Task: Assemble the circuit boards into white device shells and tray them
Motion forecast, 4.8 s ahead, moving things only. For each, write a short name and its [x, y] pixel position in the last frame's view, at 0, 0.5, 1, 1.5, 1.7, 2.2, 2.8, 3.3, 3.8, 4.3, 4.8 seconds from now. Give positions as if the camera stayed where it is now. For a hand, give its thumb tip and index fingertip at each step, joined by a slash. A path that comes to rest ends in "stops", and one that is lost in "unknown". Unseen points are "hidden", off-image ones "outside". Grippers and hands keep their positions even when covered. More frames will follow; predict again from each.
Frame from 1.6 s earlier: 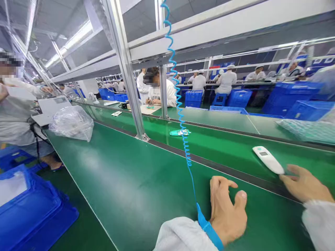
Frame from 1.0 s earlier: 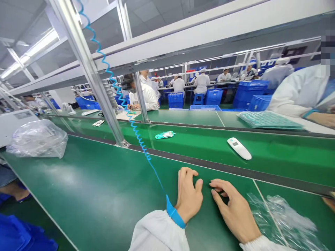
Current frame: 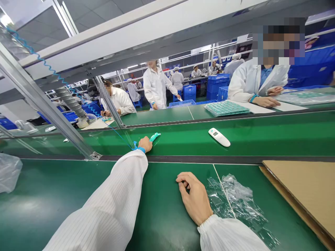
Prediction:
teal device body with circuit board: [153, 138] [180, 160] [187, 173] [188, 174] [178, 168] [177, 170] [177, 168] [175, 168] [180, 171] [176, 167] [180, 169]
left hand: [154, 140]/[151, 140] [170, 165]/[176, 166] [182, 182]/[185, 178] [179, 181]/[184, 175] [174, 175]/[176, 172] [180, 180]/[177, 175] [181, 181]/[178, 175] [182, 181]/[178, 173] [182, 182]/[179, 175] [179, 176]/[177, 173] [176, 176]/[179, 170]
right hand: [182, 181]/[177, 182] [183, 172]/[185, 165] [184, 175]/[193, 162] [188, 174]/[190, 176] [185, 177]/[186, 182] [223, 172]/[223, 174] [223, 203]/[226, 183] outside unknown

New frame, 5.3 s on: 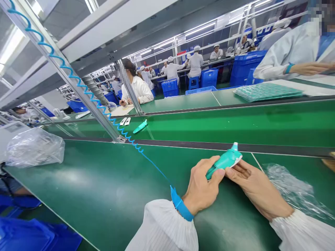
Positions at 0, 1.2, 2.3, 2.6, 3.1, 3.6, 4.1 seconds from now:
teal device body with circuit board: [225, 160] [227, 165] [236, 133] [239, 125] stops
white device shell: [236, 161] [228, 171] [234, 155] [238, 132] stops
teal device body with circuit board: [140, 126] [140, 126] [140, 126] [140, 126] [140, 126] [179, 123] [197, 130]
left hand: [223, 170]/[221, 156] [225, 176]/[226, 166] [206, 163]/[208, 158] [206, 166]/[207, 160] [203, 167]/[204, 161] [178, 129]/[175, 126] [193, 139]/[194, 143]
right hand: [223, 166]/[219, 155] [245, 156]/[232, 156] [222, 157]/[220, 154] [232, 134]/[238, 130] [219, 170]/[216, 164] [220, 166]/[216, 166] [224, 164]/[219, 162]

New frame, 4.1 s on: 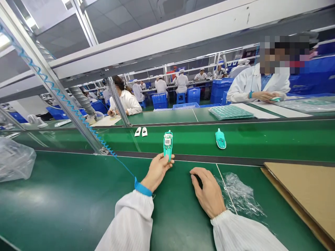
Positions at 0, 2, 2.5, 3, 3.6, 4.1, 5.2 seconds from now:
teal device body with circuit board: [167, 146] [153, 167] [154, 165] [162, 166] [171, 172] [177, 173] [175, 166]
white device shell: hidden hidden [172, 176] [181, 180] [186, 174] [184, 179] [177, 175]
left hand: [170, 153]/[172, 156] [180, 171]/[179, 168] [180, 170]/[178, 169] [186, 177]/[181, 169] [188, 180]/[188, 169] [192, 186]/[194, 175] [188, 183]/[188, 173]

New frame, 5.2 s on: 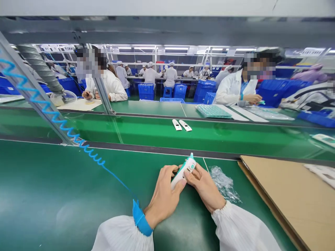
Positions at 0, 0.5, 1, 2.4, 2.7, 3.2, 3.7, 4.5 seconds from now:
white device shell: [184, 173] [159, 126] [175, 136] stops
white device shell: [177, 125] [177, 125] [191, 124] hidden hidden hidden hidden hidden
white device shell: [185, 125] [185, 125] [185, 125] [185, 125] [209, 137] [228, 152] [293, 202] [293, 202]
left hand: [182, 177]/[180, 167] [167, 167]/[167, 164] [166, 168]/[168, 165] [166, 167]/[168, 164] [165, 167]/[168, 164] [167, 167]/[168, 164] [168, 167]/[169, 169] [168, 167]/[168, 165]
right hand: [187, 166]/[183, 162] [171, 127]/[174, 128] [191, 127]/[196, 127] [261, 157]/[259, 155] [219, 144]/[224, 141] unknown

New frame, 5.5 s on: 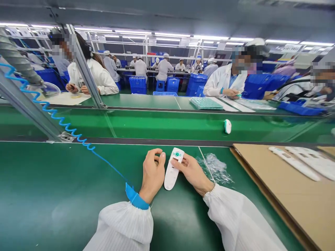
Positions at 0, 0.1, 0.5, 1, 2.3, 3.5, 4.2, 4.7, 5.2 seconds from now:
white device shell: [173, 169] [179, 167] [202, 165] [200, 164] [197, 165] [197, 165] [196, 164] [195, 163] [194, 170]
left hand: [163, 153]/[162, 152] [168, 154]/[166, 153] [173, 159]/[168, 152] [174, 158]/[170, 154] [169, 157]/[169, 156] [174, 160]/[174, 160] [172, 160]/[172, 156] [171, 162]/[173, 156] [171, 162]/[173, 160]
right hand: [169, 161]/[170, 158] [172, 161]/[171, 157] [173, 163]/[168, 157] [173, 163]/[173, 166] [175, 160]/[173, 157] [176, 159]/[173, 156] [175, 160]/[172, 156] [176, 161]/[172, 161] [176, 161]/[172, 163]

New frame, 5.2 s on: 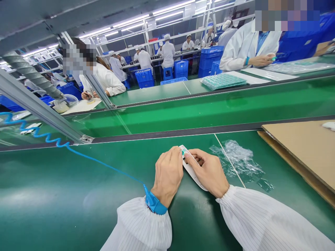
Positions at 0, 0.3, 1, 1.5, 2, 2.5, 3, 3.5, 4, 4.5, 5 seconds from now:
white device shell: [192, 168] [191, 169] [190, 169] [192, 170] [190, 168] [189, 171] [187, 172] [182, 168] [181, 168] [181, 169] [182, 165]
left hand: [181, 153]/[183, 152] [179, 153]/[181, 154] [178, 154]/[180, 154] [178, 155]/[180, 153] [184, 153]/[184, 147] [182, 154]/[186, 149] [177, 154]/[177, 145] [180, 153]/[182, 148] [181, 152]/[178, 146] [180, 153]/[179, 148] [176, 148]/[178, 143]

